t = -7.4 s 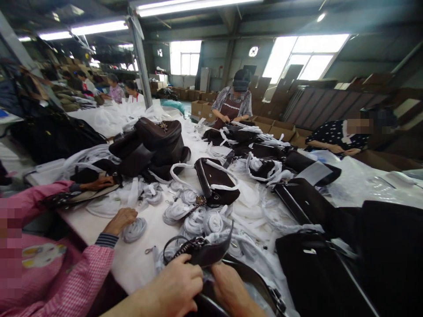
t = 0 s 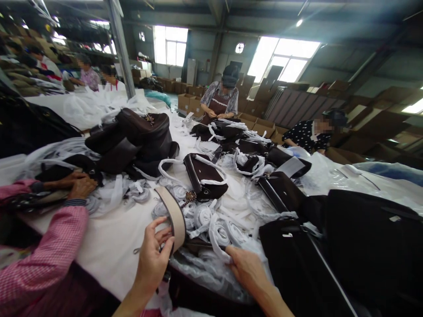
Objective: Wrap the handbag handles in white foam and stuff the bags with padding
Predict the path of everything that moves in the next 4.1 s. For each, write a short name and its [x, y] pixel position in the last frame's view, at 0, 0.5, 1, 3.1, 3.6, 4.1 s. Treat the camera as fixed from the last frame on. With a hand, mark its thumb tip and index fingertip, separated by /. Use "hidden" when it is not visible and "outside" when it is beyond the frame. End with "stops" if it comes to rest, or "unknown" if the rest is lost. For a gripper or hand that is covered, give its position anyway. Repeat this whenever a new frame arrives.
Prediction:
dark leather handbag: [204, 280] [218, 276] [202, 282] [220, 281] [228, 283] [215, 272]
white foam strip: hidden hidden hidden hidden [226, 271] [272, 274]
left hand: [172, 236]/[165, 221] [181, 255]/[191, 242] [167, 247]/[173, 237] [205, 242]/[218, 236] [205, 286]/[221, 278] [226, 245]/[233, 239]
right hand: [233, 267]/[229, 264] [266, 236]/[269, 227] [179, 270]/[170, 237] unknown

